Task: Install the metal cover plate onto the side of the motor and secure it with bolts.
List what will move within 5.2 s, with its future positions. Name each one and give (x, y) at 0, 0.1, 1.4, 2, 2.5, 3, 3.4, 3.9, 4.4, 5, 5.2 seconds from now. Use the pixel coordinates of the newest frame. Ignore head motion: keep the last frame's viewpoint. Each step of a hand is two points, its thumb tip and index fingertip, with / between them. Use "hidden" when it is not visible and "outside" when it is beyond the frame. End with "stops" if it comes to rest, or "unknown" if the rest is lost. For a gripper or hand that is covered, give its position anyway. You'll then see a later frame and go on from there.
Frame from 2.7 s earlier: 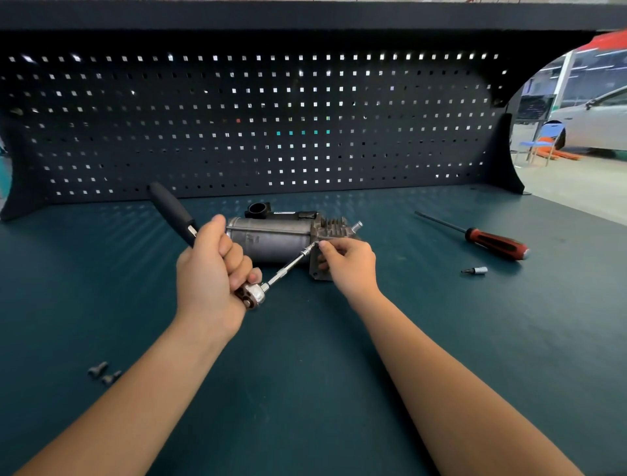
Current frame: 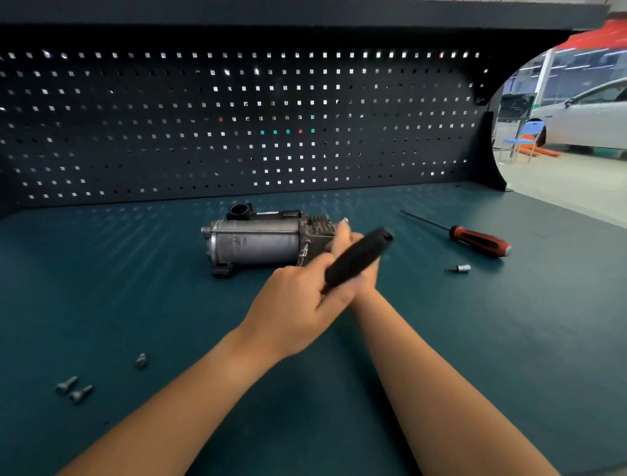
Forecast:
ratchet wrench with black handle and extension bar: (333, 276) (318, 257) (303, 325) (204, 263) (222, 267) (279, 268) (193, 310) (223, 276) (210, 279) (304, 317) (310, 318)
left hand: (360, 277)/(346, 276) (342, 255)/(325, 280) (340, 338)/(301, 339) (198, 218)/(217, 266) (207, 228)/(233, 281) (293, 262)/(293, 290) (169, 270)/(197, 280) (246, 306)/(243, 290) (237, 276)/(253, 292) (285, 310)/(278, 280) (296, 313)/(290, 277)
right hand: (338, 229)/(331, 242) (361, 218)/(347, 234) (305, 254)/(331, 232) (319, 221)/(324, 235) (272, 258)/(277, 279) (280, 267)/(285, 276) (268, 255)/(261, 275) (264, 252)/(262, 271) (270, 257)/(264, 270) (266, 253)/(262, 276) (266, 256)/(265, 277)

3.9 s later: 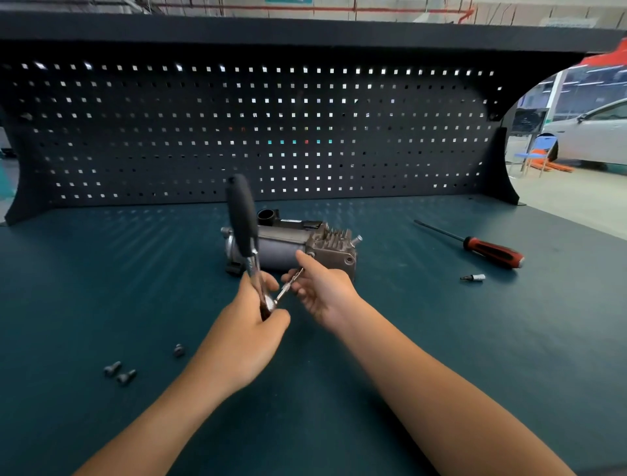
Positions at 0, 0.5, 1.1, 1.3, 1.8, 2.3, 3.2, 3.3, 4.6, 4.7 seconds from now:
ratchet wrench with black handle and extension bar: (256, 275) (244, 277) (329, 316) (335, 317) (226, 297) (331, 322) (308, 316) (323, 327) (251, 272) (248, 268)
left hand: (278, 304)/(276, 288) (271, 275)/(285, 290) (315, 308)/(309, 280) (325, 311)/(319, 278) (265, 282)/(290, 290) (300, 354)/(296, 307) (308, 304)/(298, 299) (319, 329)/(317, 284) (282, 266)/(294, 257) (278, 265)/(291, 257)
right hand: (291, 255)/(289, 272) (296, 260)/(292, 272) (293, 255)/(290, 277) (293, 259)/(292, 278) (297, 256)/(287, 273) (292, 261)/(291, 279) (293, 260)/(294, 284) (295, 259)/(291, 283) (341, 269)/(355, 223) (342, 269)/(347, 230)

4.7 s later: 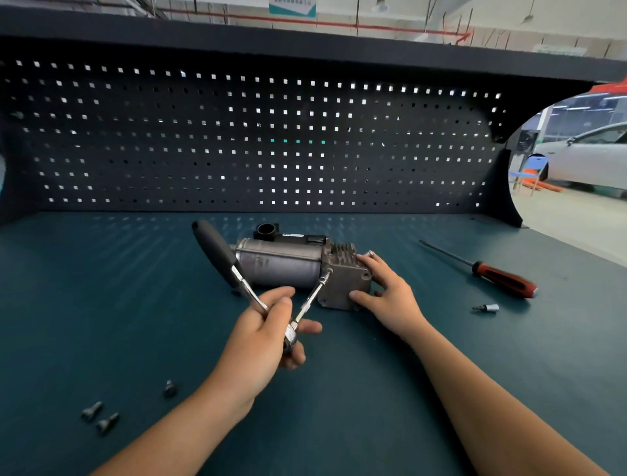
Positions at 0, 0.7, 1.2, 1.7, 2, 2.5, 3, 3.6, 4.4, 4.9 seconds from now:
ratchet wrench with black handle and extension bar: (252, 296) (205, 299) (276, 365) (250, 326) (221, 306) (307, 380) (196, 336) (286, 372) (197, 315) (280, 379)
gray cylindrical motor with metal cover plate: (302, 268) (287, 272) stops
left hand: (285, 294)/(300, 286) (238, 297)/(248, 272) (272, 340)/(278, 293) (269, 320)/(274, 301) (260, 311)/(268, 296) (299, 354)/(306, 310) (235, 313)/(253, 313) (269, 345)/(293, 295) (240, 314)/(249, 302) (268, 342)/(291, 292)
right hand: (349, 295)/(356, 253) (327, 297)/(331, 269) (328, 284)/(340, 266) (281, 290)/(279, 312) (283, 282)/(277, 313) (279, 289)/(275, 320) (277, 283)/(274, 310) (279, 287)/(274, 312) (280, 287)/(269, 302) (285, 295)/(274, 304)

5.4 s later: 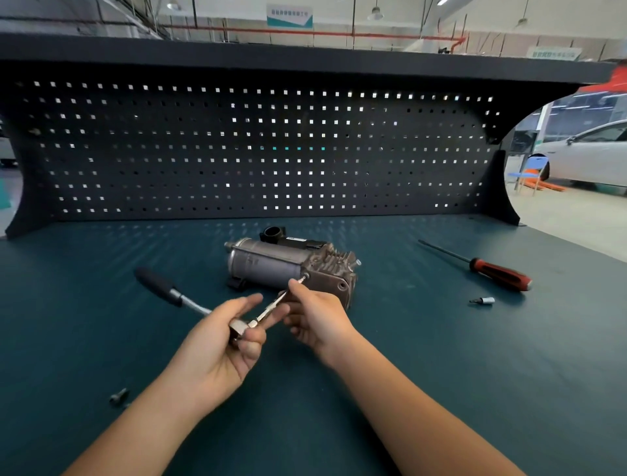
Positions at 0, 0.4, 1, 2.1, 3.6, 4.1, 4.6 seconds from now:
ratchet wrench with black handle and extension bar: (207, 312) (247, 303) (291, 347) (302, 362) (265, 334) (228, 306) (245, 327)
left hand: (251, 298)/(265, 296) (273, 285)/(275, 303) (286, 332)/(281, 304) (294, 337)/(288, 302) (292, 317)/(305, 314) (266, 305)/(279, 304) (280, 307)/(295, 303)

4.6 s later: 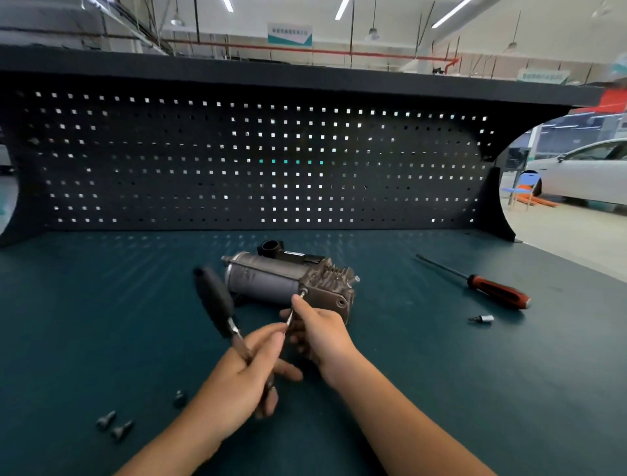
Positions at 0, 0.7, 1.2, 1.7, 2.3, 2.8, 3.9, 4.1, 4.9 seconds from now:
ratchet wrench with black handle and extension bar: (240, 345) (297, 381) (213, 325) (261, 347) (230, 328) (202, 319) (205, 317) (199, 334) (208, 323)
left hand: (277, 325)/(292, 321) (291, 346)/(285, 301) (248, 304)/(276, 306) (280, 336)/(279, 317) (260, 309)/(277, 324) (244, 318)/(255, 320) (233, 318)/(247, 319) (229, 322)/(243, 329) (248, 317)/(237, 296)
right hand: (288, 295)/(277, 317) (283, 301)/(281, 320) (287, 295)/(278, 314) (284, 301)/(278, 317) (287, 301)/(278, 312) (287, 296)/(280, 307) stops

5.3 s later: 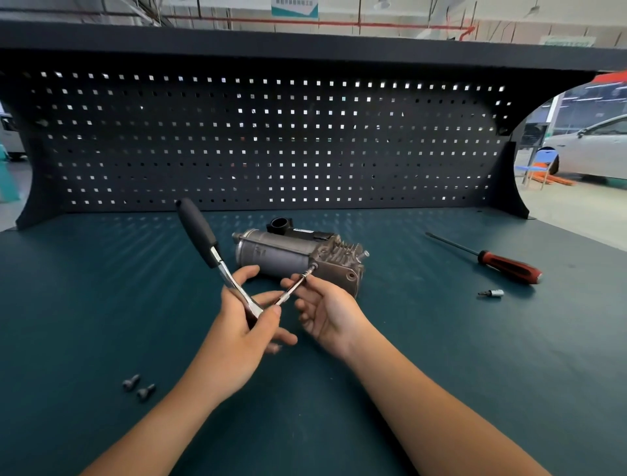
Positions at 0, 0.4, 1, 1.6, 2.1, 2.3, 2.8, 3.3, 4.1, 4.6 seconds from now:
ratchet wrench with black handle and extension bar: (235, 287) (244, 285) (221, 293) (215, 299) (230, 305) (231, 297) (204, 309) (215, 297) (208, 300) (208, 300)
left hand: (276, 301)/(268, 270) (278, 304)/(275, 277) (255, 294)/(253, 279) (250, 285)/(274, 292) (277, 316)/(289, 297) (274, 315)/(287, 288) (252, 290)/(253, 287) (247, 295)/(259, 311) (142, 334)/(156, 332) (131, 404)/(153, 365)
right hand: (302, 276)/(290, 277) (302, 278)/(288, 277) (332, 275)/(354, 240) (334, 291)/(363, 243) (335, 311)/(366, 241) (337, 308)/(363, 240) (345, 279)/(363, 284) (351, 274)/(357, 279) (342, 306)/(342, 248) (354, 317)/(355, 263)

